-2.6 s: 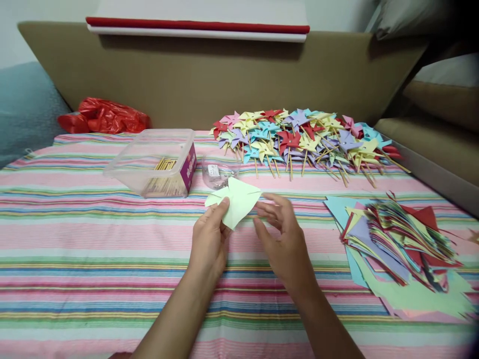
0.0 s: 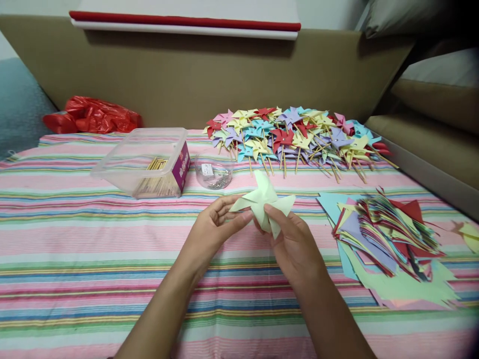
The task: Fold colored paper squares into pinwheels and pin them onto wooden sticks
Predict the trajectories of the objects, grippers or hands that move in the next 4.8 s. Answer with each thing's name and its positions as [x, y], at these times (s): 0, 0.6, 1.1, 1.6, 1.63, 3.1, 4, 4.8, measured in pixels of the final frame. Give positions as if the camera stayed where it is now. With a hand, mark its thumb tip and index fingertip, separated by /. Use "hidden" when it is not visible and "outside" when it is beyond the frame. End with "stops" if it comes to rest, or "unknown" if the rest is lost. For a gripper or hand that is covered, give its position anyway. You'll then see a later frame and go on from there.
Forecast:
pale green paper pinwheel: [263, 202] [249, 205] [228, 199] [240, 201] [240, 201] [161, 182] [84, 185] [115, 183]
left hand: [255, 215]/[251, 199] [247, 203]/[247, 214] [227, 195]/[228, 201] [244, 203]/[241, 217] [244, 203]/[242, 217] [166, 184]/[166, 188] [79, 186]/[101, 189] [115, 182]/[126, 182]
right hand: [266, 204]/[263, 203] [254, 207]/[250, 205] [245, 221]/[242, 215] [253, 210]/[252, 210] [254, 210]/[253, 210] [255, 215]/[255, 219] [216, 178]/[218, 173] [251, 191]/[251, 198]

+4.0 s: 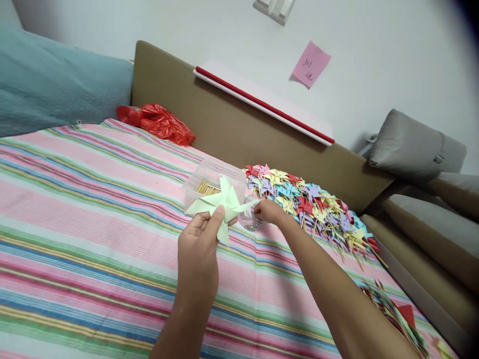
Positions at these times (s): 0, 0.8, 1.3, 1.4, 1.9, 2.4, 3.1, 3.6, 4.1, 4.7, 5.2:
pale green paper pinwheel: [222, 204] [245, 213] [299, 249] [305, 256] [306, 263] [324, 279] [330, 282] [332, 285] [336, 287] [339, 289] [337, 291]
left hand: [227, 207]/[226, 210] [250, 213]/[248, 213] [308, 253]/[298, 256] [314, 260]/[300, 264] [311, 267]/[298, 274] [324, 284]/[312, 294] [340, 293]/[323, 305] [339, 296]/[327, 308] [340, 300]/[335, 295] [340, 301]/[337, 297] [332, 298]/[333, 296]
right hand: [254, 218]/[255, 213] [299, 246]/[296, 253] [331, 309]/[317, 284] [324, 312]/[311, 285] [324, 301]/[315, 284] [340, 300]/[338, 303] [341, 299]/[332, 299] [345, 301]/[334, 301] [343, 299]/[335, 300] [347, 300]/[334, 282] [341, 298]/[327, 291]

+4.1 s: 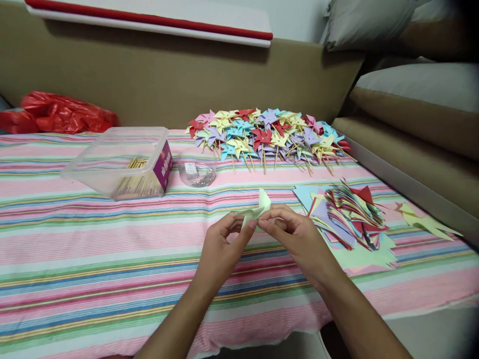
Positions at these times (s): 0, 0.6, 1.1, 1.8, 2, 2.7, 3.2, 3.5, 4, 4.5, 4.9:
pale green paper pinwheel: [256, 211] [259, 212] [259, 215] [256, 219] [255, 216] [254, 211] [264, 187] [269, 183] [286, 175] [298, 172] [300, 186]
wooden stick: hidden hidden hidden hidden hidden hidden hidden hidden hidden [183, 135] [254, 186]
left hand: [256, 222]/[259, 218] [257, 223]/[259, 220] [253, 223]/[257, 220] [252, 225]/[254, 224] [249, 223]/[251, 223] [243, 217]/[244, 216] [141, 149]/[142, 158] unknown
right hand: [260, 220]/[259, 223] [261, 220]/[261, 206] [259, 219]/[256, 218] [258, 221]/[258, 225] [258, 219]/[256, 222] [249, 213]/[248, 215] [263, 187]/[261, 184] [269, 188]/[261, 190] [283, 182]/[278, 190] [293, 182]/[285, 180] [297, 189]/[284, 186]

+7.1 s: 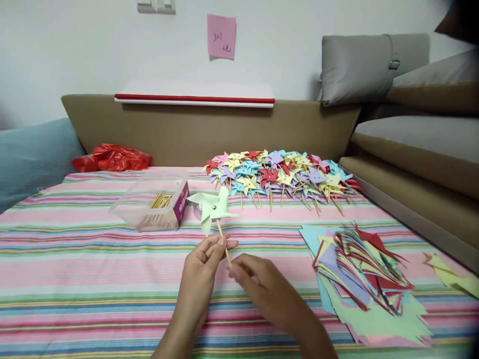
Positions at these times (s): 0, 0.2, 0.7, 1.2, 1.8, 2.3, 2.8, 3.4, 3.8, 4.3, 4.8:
pale green paper pinwheel: [213, 207] [210, 206] [270, 158] [252, 170] stops
red paper square: [372, 240] [372, 240] [372, 240] [372, 240] [372, 235] [398, 212] [239, 223] [228, 239] [230, 235] [239, 235] [247, 253]
wooden stick: [223, 240] [221, 239] [277, 188] hidden hidden hidden hidden hidden hidden hidden hidden
small metal pin: [214, 207] [212, 206] [269, 157] hidden hidden hidden hidden hidden hidden hidden hidden
left hand: [228, 238]/[231, 238] [225, 238]/[228, 236] [241, 256]/[240, 275] [240, 254]/[236, 285] [252, 264]/[239, 293] [256, 264]/[246, 289] [223, 240]/[235, 237] [227, 241]/[231, 236] [234, 246]/[238, 249] [244, 250]/[246, 253] [247, 264]/[243, 235]
right hand: [233, 262]/[235, 279] [225, 262]/[229, 284] [275, 195]/[274, 210] [287, 207]/[285, 214] [372, 238]/[372, 237] [428, 217]/[417, 212] [250, 249]/[235, 243] [250, 260]/[239, 255] [246, 254]/[240, 251] [246, 251]/[247, 251] [272, 241]/[256, 246]

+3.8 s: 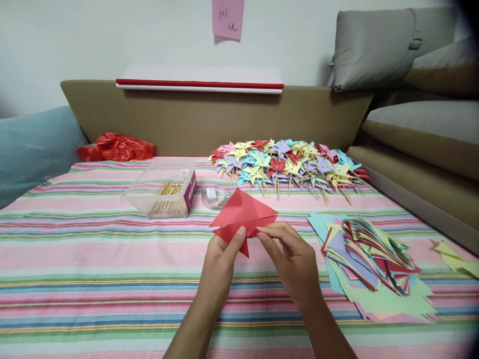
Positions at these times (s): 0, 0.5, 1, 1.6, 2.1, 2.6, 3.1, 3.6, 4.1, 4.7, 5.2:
red paper square: [243, 218] [252, 219] [260, 235] [269, 225] [265, 228] [239, 221] [249, 222] [255, 222] [257, 222] [255, 223] [260, 230]
left hand: [248, 228]/[251, 231] [259, 231]/[259, 234] [263, 244]/[256, 218] [263, 240]/[256, 229] [264, 235]/[255, 238] [238, 223]/[236, 229] [251, 228]/[244, 235] [257, 231]/[248, 239] [259, 232]/[251, 239] [257, 232]/[250, 239] [258, 235]/[249, 242]
right hand: [261, 235]/[254, 232] [260, 233]/[260, 234] [287, 223]/[269, 229] [271, 226]/[262, 222] [264, 227]/[261, 225] [266, 241]/[268, 222] [259, 234]/[256, 237] [261, 231]/[264, 237] [260, 232]/[264, 237] [259, 233]/[262, 238] [275, 234]/[265, 235]

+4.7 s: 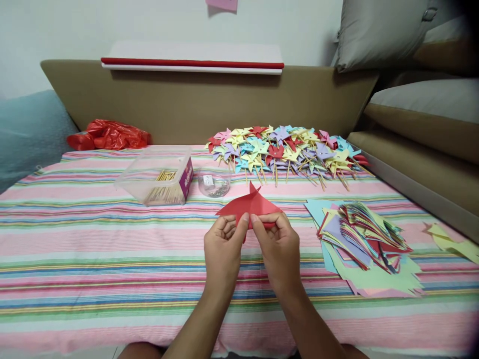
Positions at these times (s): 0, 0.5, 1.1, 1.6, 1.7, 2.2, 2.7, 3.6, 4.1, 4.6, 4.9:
red paper square: [250, 206] [254, 213] [282, 203] [280, 200] [272, 202] [243, 209] [234, 208] [248, 212] [251, 211] [250, 211] [242, 214]
left hand: [252, 215]/[245, 223] [252, 218]/[244, 225] [236, 206]/[239, 202] [245, 210]/[242, 227] [256, 215]/[252, 218] [241, 209]/[240, 215] [233, 208]/[231, 217] [251, 213]/[248, 221] [254, 216]/[250, 224] [252, 215]/[249, 223] [243, 211]/[242, 218]
right hand: [253, 216]/[256, 222] [269, 216]/[260, 218] [280, 207]/[277, 208] [279, 204]/[280, 206] [273, 205]/[273, 208] [263, 211]/[261, 200] [251, 230]/[253, 211] [259, 214]/[257, 221] [254, 217]/[259, 221] [253, 217]/[257, 221] [247, 227]/[250, 222]

